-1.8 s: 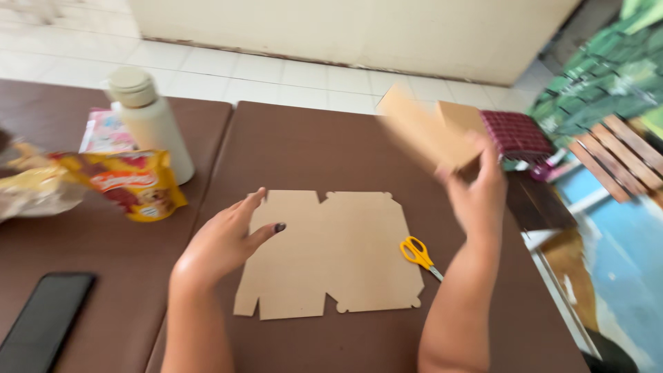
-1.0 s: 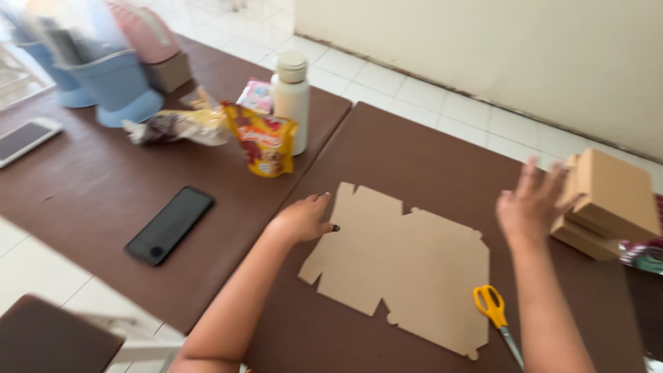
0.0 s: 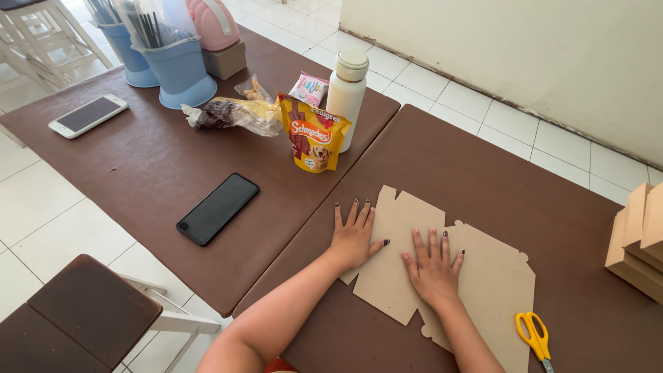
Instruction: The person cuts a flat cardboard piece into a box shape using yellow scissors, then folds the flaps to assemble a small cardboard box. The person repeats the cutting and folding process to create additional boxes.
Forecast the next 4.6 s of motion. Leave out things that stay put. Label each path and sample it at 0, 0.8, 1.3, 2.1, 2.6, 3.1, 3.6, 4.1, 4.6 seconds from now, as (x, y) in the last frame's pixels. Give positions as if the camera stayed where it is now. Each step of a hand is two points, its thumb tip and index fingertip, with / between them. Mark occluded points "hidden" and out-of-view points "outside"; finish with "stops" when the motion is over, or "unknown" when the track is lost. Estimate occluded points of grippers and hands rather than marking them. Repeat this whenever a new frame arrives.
yellow-handled scissors: (538, 343) (538, 343) (538, 343) (551, 345) (568, 345) (566, 328) (530, 320) (563, 320) (521, 295)
flat die-cut cardboard sheet: (440, 275) (440, 275) (440, 275) (440, 275) (440, 275) (441, 272) (433, 270) (435, 268) (428, 264)
left hand: (383, 242)/(370, 207) (384, 243)/(369, 208) (384, 244)/(369, 208) (384, 247)/(372, 211) (472, 304)/(480, 262) (493, 323)/(506, 291) (490, 303)/(496, 274) (484, 342)/(494, 275) (484, 342)/(492, 272)
right hand: (404, 256)/(416, 231) (403, 255)/(415, 230) (402, 256)/(414, 231) (514, 343)/(542, 326) (548, 347)/(557, 315) (544, 338)/(559, 306) (506, 320)/(520, 288) (543, 328)/(556, 318) (522, 319)/(519, 298)

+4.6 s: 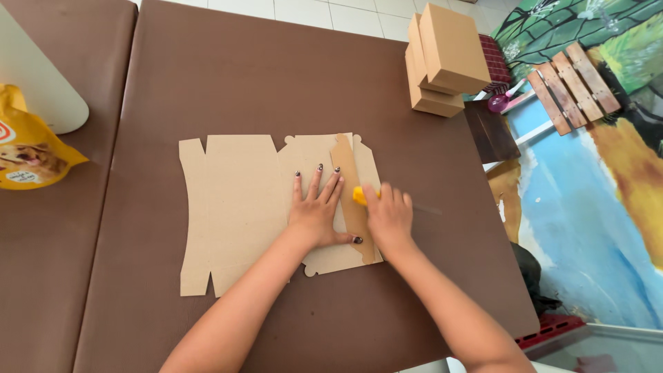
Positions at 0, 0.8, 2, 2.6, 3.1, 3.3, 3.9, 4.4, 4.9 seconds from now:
yellow-handled scissors: (366, 197) (377, 248) (366, 207) (366, 199) (409, 231) (397, 217) (391, 209) (391, 211) (369, 193)
flat die-cut cardboard sheet: (275, 209) (272, 210) (272, 205) (275, 205) (287, 216) (290, 217) (304, 212) (303, 206) (270, 197)
left hand: (355, 246)/(338, 177) (347, 225)/(339, 180) (347, 222)/(340, 176) (346, 221)/(339, 175) (354, 228)/(348, 188) (360, 226)/(349, 185) (217, 209)/(168, 192) (214, 185)/(191, 193) (174, 197)/(144, 186)
right hand: (376, 204)/(368, 188) (385, 252)/(378, 235) (377, 213)/(369, 196) (374, 207)/(368, 187) (386, 234)/(402, 206) (379, 212)/(383, 222) (380, 209)/(388, 198) (375, 212)/(385, 207) (352, 195)/(357, 193)

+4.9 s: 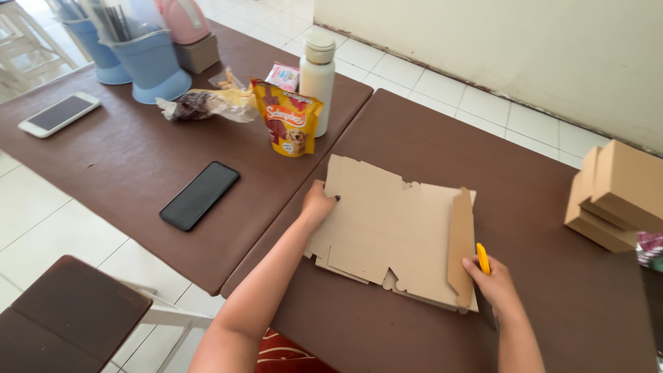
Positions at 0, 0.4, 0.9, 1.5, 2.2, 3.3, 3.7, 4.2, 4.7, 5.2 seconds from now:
yellow-handled scissors: (484, 261) (477, 248) (455, 237) (425, 236) (424, 191) (426, 188) (422, 271) (426, 187) (423, 274) (423, 240)
flat die-cut cardboard sheet: (397, 228) (394, 230) (385, 227) (382, 224) (380, 228) (381, 226) (383, 223) (382, 226) (377, 224) (382, 229)
left hand: (337, 198)/(324, 185) (338, 205)/(326, 184) (395, 247)/(402, 214) (390, 223)/(397, 195) (394, 225)/(396, 198) (395, 222)/(397, 194) (396, 225)/(398, 197) (395, 224)/(398, 196) (395, 228)/(398, 199) (394, 222)/(396, 197)
right hand: (466, 260)/(471, 263) (465, 252)/(478, 254) (454, 239)/(462, 233) (404, 246)/(420, 224) (432, 201)/(434, 181) (432, 199)/(435, 179) (429, 276)/(428, 261) (433, 191)/(434, 176) (429, 283)/(428, 261) (417, 239)/(430, 219)

